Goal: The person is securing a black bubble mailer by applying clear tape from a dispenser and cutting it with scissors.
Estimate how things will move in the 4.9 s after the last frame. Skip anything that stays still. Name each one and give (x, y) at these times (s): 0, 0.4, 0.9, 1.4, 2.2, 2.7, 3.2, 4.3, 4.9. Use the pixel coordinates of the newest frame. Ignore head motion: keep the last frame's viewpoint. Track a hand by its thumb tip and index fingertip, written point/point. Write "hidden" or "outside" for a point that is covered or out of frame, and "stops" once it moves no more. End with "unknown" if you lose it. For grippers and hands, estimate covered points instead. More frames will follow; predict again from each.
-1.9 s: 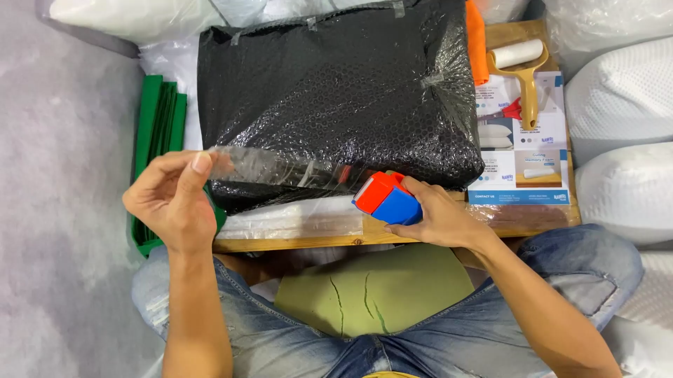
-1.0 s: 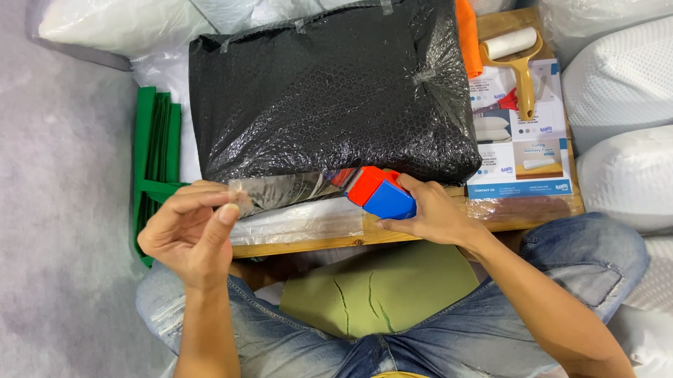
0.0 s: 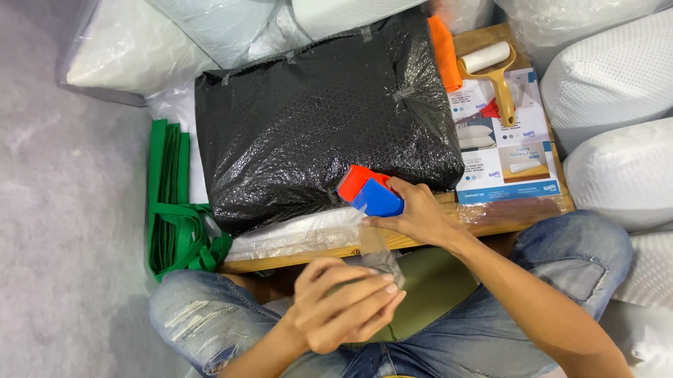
red and blue tape dispenser: (370, 191) (378, 177) (385, 171) (387, 168) (386, 160) (394, 153) (395, 151) (412, 135) (402, 140)
strip of clear tape: (376, 247) (406, 248) (422, 245) (418, 240) (411, 228) (405, 224) (403, 218) (393, 207) (383, 208)
left hand: (400, 287)/(394, 290) (431, 295)/(425, 290) (443, 287)/(437, 287) (433, 278)/(428, 277) (427, 268)/(423, 266) (422, 265)/(416, 262) (396, 237)/(371, 220) (382, 230)/(379, 234) (372, 238)/(369, 240)
right hand: (366, 222)/(376, 195) (371, 210)/(390, 191) (375, 210)/(398, 186) (394, 210)/(387, 170) (391, 203)/(382, 168) (394, 196)/(389, 169) (392, 198)/(390, 169) (399, 177)/(403, 151) (395, 179)/(400, 160)

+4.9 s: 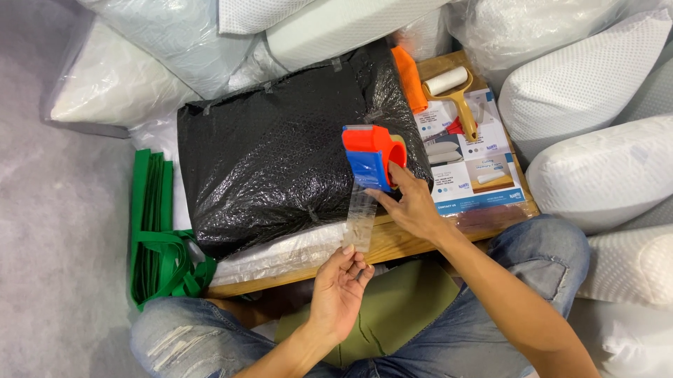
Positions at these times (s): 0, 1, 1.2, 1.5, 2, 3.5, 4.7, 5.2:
red and blue tape dispenser: (373, 156) (386, 143) (388, 142) (387, 137) (388, 142) (365, 164) (386, 165) (385, 153)
strip of clear tape: (360, 220) (367, 213) (361, 214) (367, 208) (373, 209) (371, 220) (382, 225) (374, 220)
left hand: (350, 250)/(348, 252) (358, 255)/(360, 260) (348, 258)/(350, 262) (358, 252)/(358, 256) (368, 243)/(372, 252) (372, 236)/(377, 240) (380, 252)/(380, 256) (371, 244)/(369, 254)
right hand: (369, 192)/(373, 174) (380, 177)/(386, 166) (383, 174)/(392, 166) (381, 173)/(387, 158) (382, 176)/(389, 158) (363, 207)/(372, 183) (384, 173)/(386, 176) (374, 183)/(384, 168)

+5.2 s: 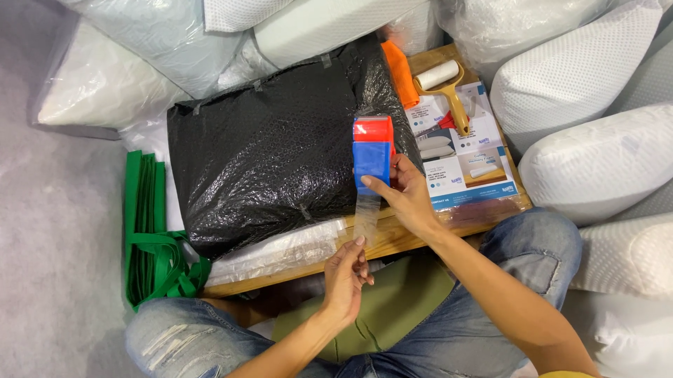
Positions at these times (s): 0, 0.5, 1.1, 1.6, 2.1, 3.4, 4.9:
red and blue tape dispenser: (373, 150) (366, 143) (371, 141) (376, 137) (359, 139) stops
strip of clear tape: (366, 217) (347, 202) (351, 193) (350, 191) (351, 197) stops
left hand: (363, 242)/(361, 251) (328, 209)/(340, 222) (334, 213)/(337, 218) (332, 222)/(335, 228) (337, 223)/(347, 236) (350, 223)/(357, 243) (348, 220)/(346, 220)
right hand: (364, 181)/(374, 165) (368, 181)/(368, 157) (378, 170)/(370, 153) (387, 165)/(375, 147) (380, 161)/(363, 147) (352, 219)/(354, 220) (352, 208)/(343, 205)

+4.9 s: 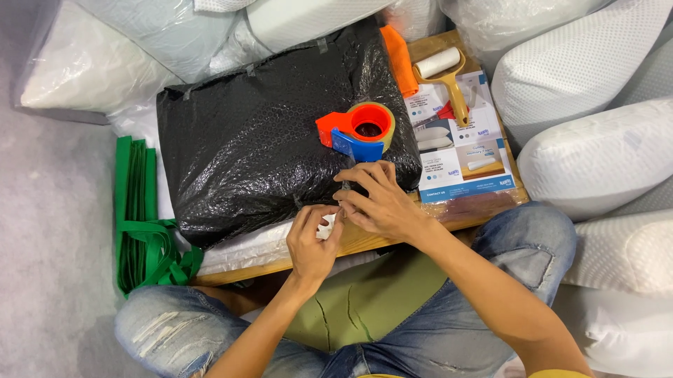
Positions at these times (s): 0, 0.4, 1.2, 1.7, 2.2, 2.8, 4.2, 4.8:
red-handled scissors: (444, 112) (444, 112) (449, 112) (453, 129) (394, 205) (358, 231) (352, 217) (355, 215)
strip of clear tape: (345, 189) (346, 190) (343, 183) (335, 187) (326, 181) stops
left hand: (339, 212)/(337, 212) (335, 212)/(332, 207) (332, 215)/(334, 216) (329, 210)/(327, 204) (318, 203)/(318, 193) (314, 200)/(313, 191) (318, 200)/(319, 194) (317, 199)/(318, 194)
right hand: (343, 200)/(334, 197) (394, 141)/(391, 136) (446, 132)/(437, 109) (444, 135)/(457, 128) (407, 209)/(400, 205) (361, 257)/(356, 232) (346, 236)/(351, 219) (351, 233)/(358, 218)

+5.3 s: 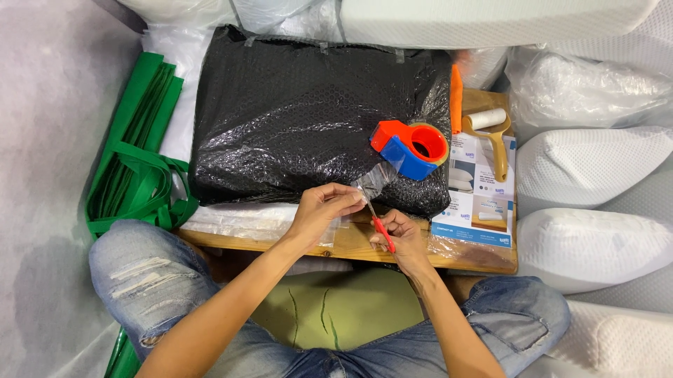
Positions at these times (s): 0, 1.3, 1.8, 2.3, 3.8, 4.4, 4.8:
left hand: (362, 198)/(361, 192) (357, 189)/(359, 187) stops
right hand: (367, 238)/(377, 227) (368, 240)/(377, 223) (371, 240)/(378, 223) (373, 240)/(376, 226) (386, 239)/(382, 231) stops

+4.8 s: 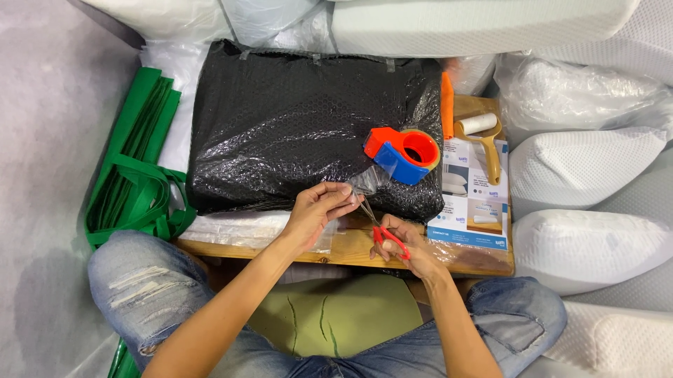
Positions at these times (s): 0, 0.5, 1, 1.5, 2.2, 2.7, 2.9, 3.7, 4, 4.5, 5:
right hand: (379, 244)/(376, 237) (373, 240)/(372, 234) (389, 252)/(384, 244) (390, 248)/(387, 240) (378, 240)/(375, 236) (372, 234)/(372, 228) (371, 234)/(372, 225) stops

